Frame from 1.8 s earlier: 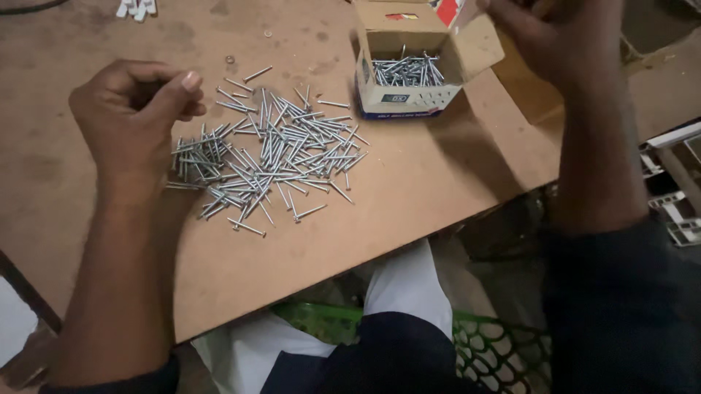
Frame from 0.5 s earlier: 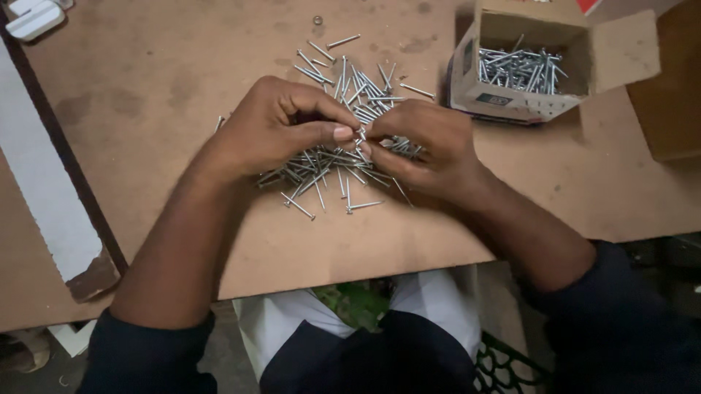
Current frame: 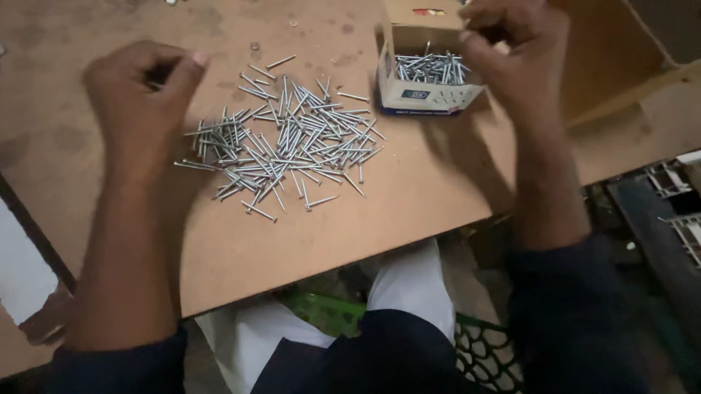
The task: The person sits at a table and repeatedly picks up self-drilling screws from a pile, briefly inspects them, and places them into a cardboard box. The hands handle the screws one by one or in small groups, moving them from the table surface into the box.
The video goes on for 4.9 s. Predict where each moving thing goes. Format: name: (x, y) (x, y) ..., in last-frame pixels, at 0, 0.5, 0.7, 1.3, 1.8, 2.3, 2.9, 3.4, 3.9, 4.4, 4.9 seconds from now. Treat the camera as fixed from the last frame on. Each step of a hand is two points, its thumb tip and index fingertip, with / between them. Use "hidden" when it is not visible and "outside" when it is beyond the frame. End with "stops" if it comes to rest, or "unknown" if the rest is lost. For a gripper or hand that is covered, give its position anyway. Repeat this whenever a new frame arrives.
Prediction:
silver screw: hidden hidden hidden (201, 128) (203, 121) (247, 111) hidden hidden hidden hidden hidden
left hand: (196, 60)/(193, 61) (142, 82)/(133, 66) (150, 121)/(145, 98) (177, 131)/(178, 115) (188, 124)/(192, 112) (241, 119)/(246, 110) (187, 112)/(183, 93) (212, 140)/(194, 135) (202, 141)/(197, 132) (192, 125)/(190, 115) (202, 121)/(197, 106)
right hand: (470, 37)/(466, 24) (487, 24)/(492, 19) (392, 91)/(389, 94) (339, 166)/(330, 153) (343, 156)/(335, 144) (280, 123)/(271, 92) (439, 36)/(440, 22) (477, 11)/(483, 9) (347, 121)/(354, 113) (330, 155)/(335, 146) (336, 131)/(340, 126)

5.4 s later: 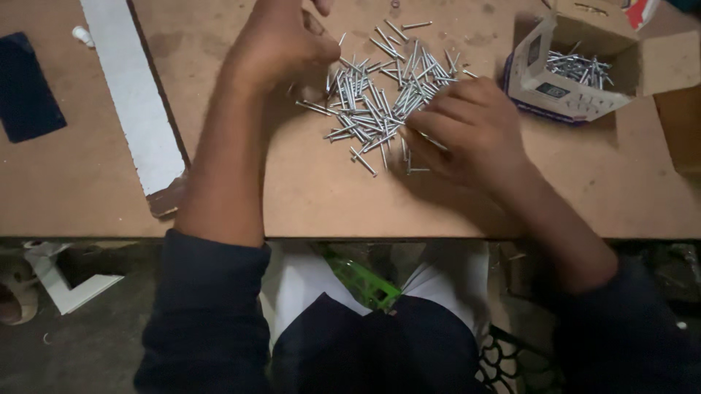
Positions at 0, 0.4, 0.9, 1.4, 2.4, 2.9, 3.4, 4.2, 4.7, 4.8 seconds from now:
silver screw: (341, 42) (395, 85) hidden hidden hidden hidden hidden hidden hidden hidden
silver screw: hidden hidden hidden hidden hidden hidden (315, 41) (326, 63) (334, 23) (345, 20)
left hand: (338, 53)/(330, 11) (394, 80)/(394, 33) (373, 33)/(360, 3) (379, 53)/(365, 35) (343, 103)/(325, 73) (336, 82)/(337, 56) (342, 36)/(343, 20) (347, 75)/(342, 65) (353, 30)/(347, 28) (360, 25)/(355, 17)
right hand: (412, 126)/(413, 116) (406, 84)/(403, 66) outside (532, 92)/(540, 88) (477, 86)/(487, 89) (677, 23)/(680, 31) (632, 24)/(637, 37) (641, 43)/(633, 61) (626, 67)/(624, 63) (626, 67)/(623, 63)

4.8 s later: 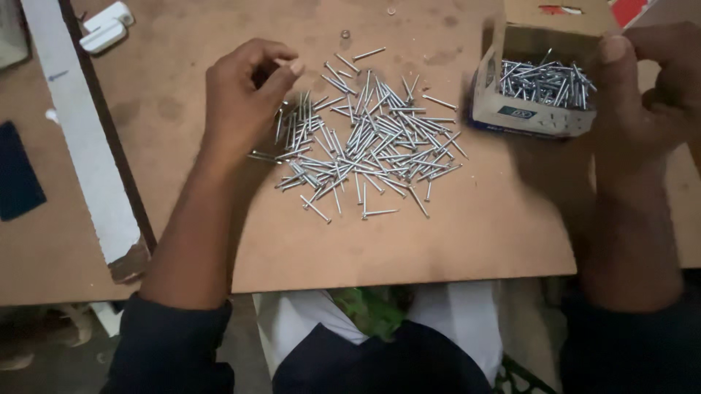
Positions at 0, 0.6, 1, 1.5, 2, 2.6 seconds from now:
silver screw: (284, 62) (339, 88) (356, 108) (459, 69) (575, 27) hidden
silver screw: hidden hidden hidden (279, 99) (276, 79) (306, 62)
left hand: (299, 65)/(294, 57) (338, 86)/(341, 45) (342, 107)/(338, 40) (265, 87)/(264, 68) (276, 87)/(269, 83) (295, 74)/(289, 63)
right hand: (614, 67)/(611, 61) (373, 120)/(364, 104) (350, 118)/(353, 102) (556, 30)/(552, 38) outside/(650, 13) outside/(580, 16)

